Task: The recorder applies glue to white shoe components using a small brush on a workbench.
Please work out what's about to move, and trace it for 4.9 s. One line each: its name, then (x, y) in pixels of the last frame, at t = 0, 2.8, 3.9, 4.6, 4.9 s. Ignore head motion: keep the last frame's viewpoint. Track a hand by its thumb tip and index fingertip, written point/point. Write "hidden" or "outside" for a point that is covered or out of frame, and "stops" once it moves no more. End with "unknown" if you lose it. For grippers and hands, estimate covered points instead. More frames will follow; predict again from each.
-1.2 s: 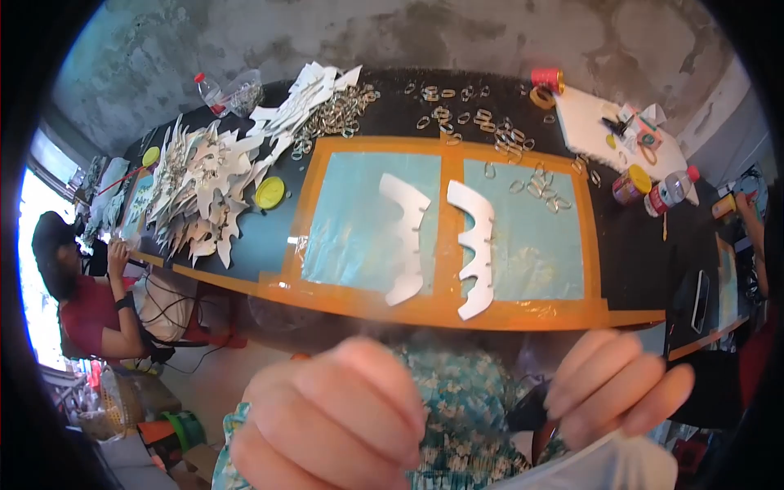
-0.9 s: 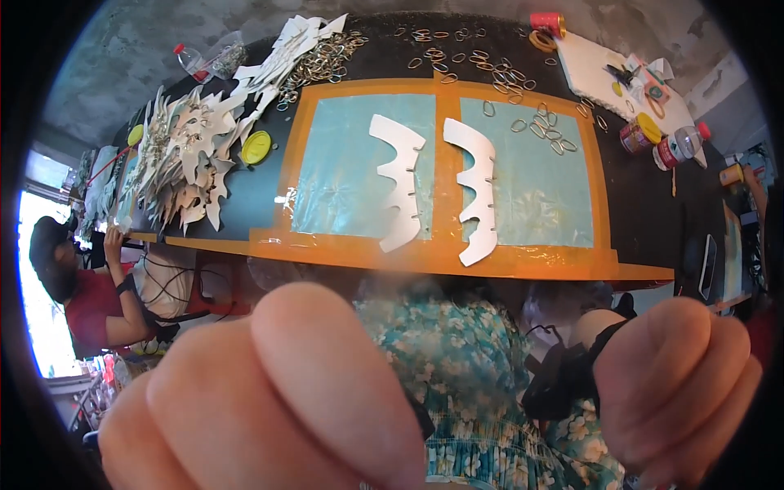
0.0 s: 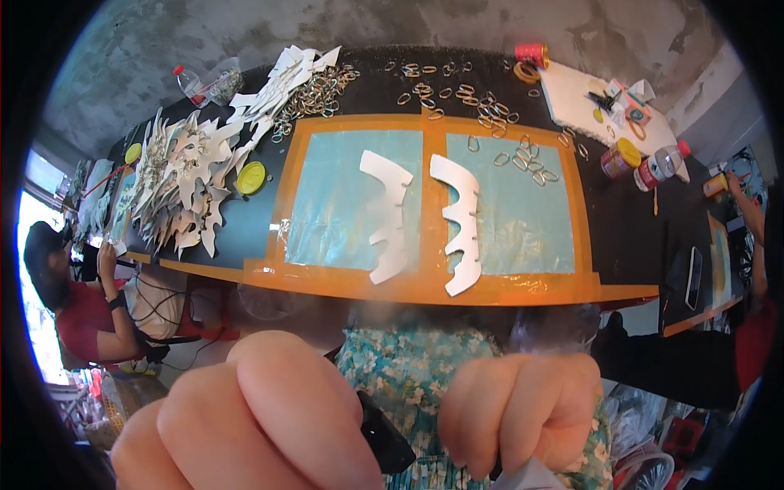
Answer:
red-handled glue brush: hidden (565, 234) (576, 206) (607, 166) (590, 182)
right hand: (521, 471)/(508, 471) (632, 431)/(670, 407) (581, 248)/(584, 248) (590, 189)/(587, 179) (584, 196)/(575, 186)

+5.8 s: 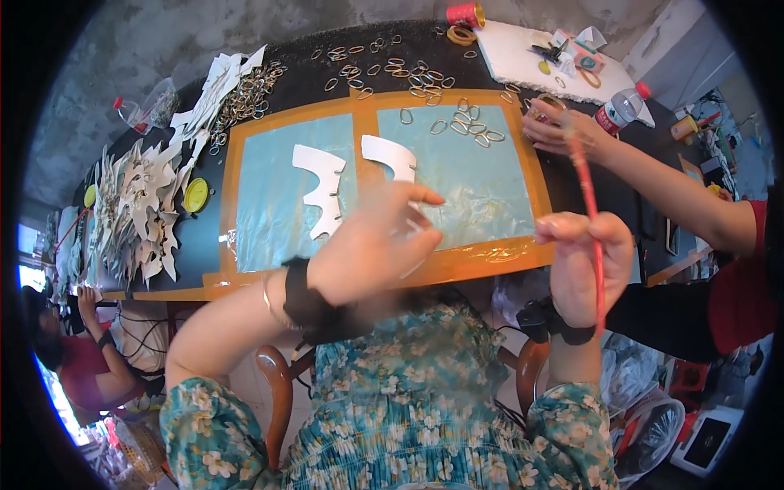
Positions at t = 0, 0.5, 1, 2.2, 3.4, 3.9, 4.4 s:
red-handled glue brush: (590, 208) (665, 190) (663, 185) (569, 87) (500, 91) (541, 129) (528, 132)
glue jar with red label: (546, 116) (546, 116) (547, 114) (292, 88) (316, 71) stops
left hand: (430, 236)/(434, 199) (540, 150)/(511, 107) (553, 140)/(531, 108) (312, 97)/(289, 86) (189, 127)/(185, 120) (202, 117)/(199, 119) (198, 119)/(188, 128)
right hand: (582, 261)/(587, 220) (678, 250)/(674, 218) (684, 238)/(677, 210) (622, 90)/(595, 77) (543, 82)/(524, 75) (576, 125)/(562, 119) (570, 126)/(557, 119)

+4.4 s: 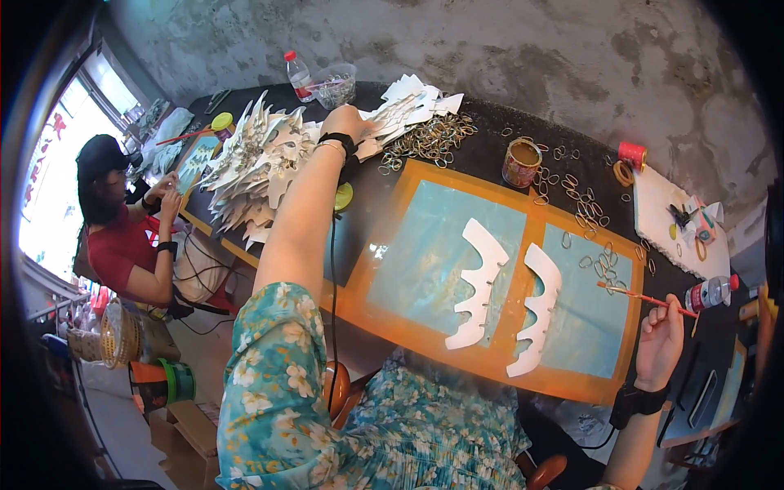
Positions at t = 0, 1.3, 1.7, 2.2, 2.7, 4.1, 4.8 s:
red-handled glue brush: (647, 299) (634, 330) (620, 320) (596, 344) (596, 349) (535, 378) (509, 373)
white scalloped shoe piece: (375, 127) (442, 285) stops
left hand: (371, 124)/(356, 126) (419, 343)/(434, 327) (431, 325)/(463, 292) (392, 289)/(420, 257) (382, 298)/(409, 267) (379, 308)/(399, 282) (373, 304)/(394, 279)
right hand: (675, 304)/(669, 295) (663, 339)/(657, 329) (645, 343)/(639, 333) (627, 360)/(620, 351) (626, 363)/(622, 356) (565, 378)/(556, 373) (543, 374)/(532, 370)

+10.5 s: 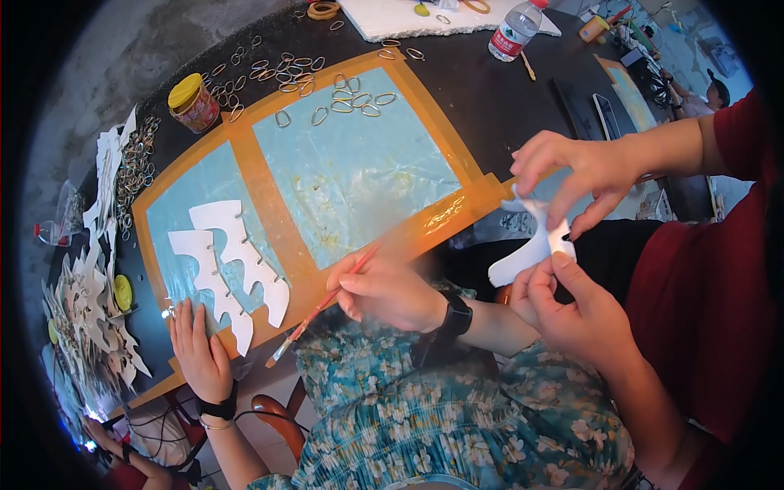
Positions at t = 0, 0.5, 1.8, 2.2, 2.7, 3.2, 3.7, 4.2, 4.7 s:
red-handled glue brush: (323, 304) (320, 309) (339, 312) (356, 308) (347, 198) (297, 225) (362, 167) (462, 94) (441, 91)
white scalloped shoe piece: (245, 256) (245, 256) (245, 256) (245, 256) (245, 256) (245, 256) (245, 256) (245, 256) (287, 245)
white scalloped shoe piece: (539, 240) (539, 240) (539, 240) (539, 240) (539, 240) (539, 240) (539, 240) (467, 132) (465, 137)
white scalloped shoe piece: (211, 288) (211, 288) (211, 288) (211, 288) (211, 288) (211, 288) (211, 288) (211, 288) (233, 268)
left hand: (208, 340)/(196, 306) (209, 339)/(198, 306) (284, 336)/(252, 286) (300, 314)/(271, 260) (313, 311)/(282, 253) (316, 318)/(295, 266) (311, 321)/(286, 266) (312, 327)/(271, 267) (342, 319)/(316, 257)
right hand: (343, 278)/(329, 285) (340, 280)/(326, 290) (367, 278)/(354, 286) (394, 272)/(379, 279) (350, 268)/(340, 262) (318, 283)/(309, 271) (373, 223)/(363, 217) (488, 126)/(470, 121) (479, 122)/(467, 118)

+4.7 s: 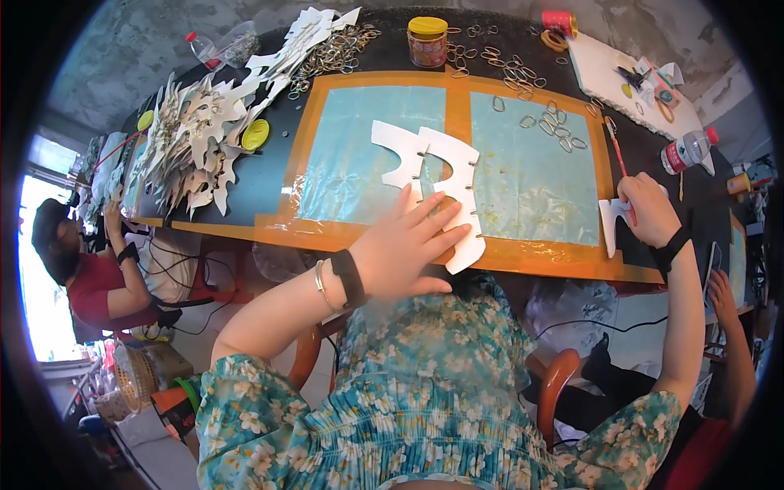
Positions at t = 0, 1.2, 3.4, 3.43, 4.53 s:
red-handled glue brush: (620, 165) (587, 175) (556, 230) stops
white scalloped shoe piece: (462, 196) (487, 195) (497, 180) stops
white scalloped shoe piece: (620, 213) (553, 198) stops
white scalloped shoe piece: (408, 180) (433, 195) (455, 180) stops
white scalloped shoe piece: hidden hidden (331, 29) (332, 29) (367, 166)
left hand: (447, 289)/(466, 225) (456, 274)/(471, 220) (339, 32)/(320, 33) (339, 32)/(320, 32) (366, 185)/(363, 185)
right hand: (634, 208)/(628, 198) (556, 218)/(576, 202) (517, 264)/(537, 262) (517, 264)/(537, 262) (524, 252)/(537, 256)

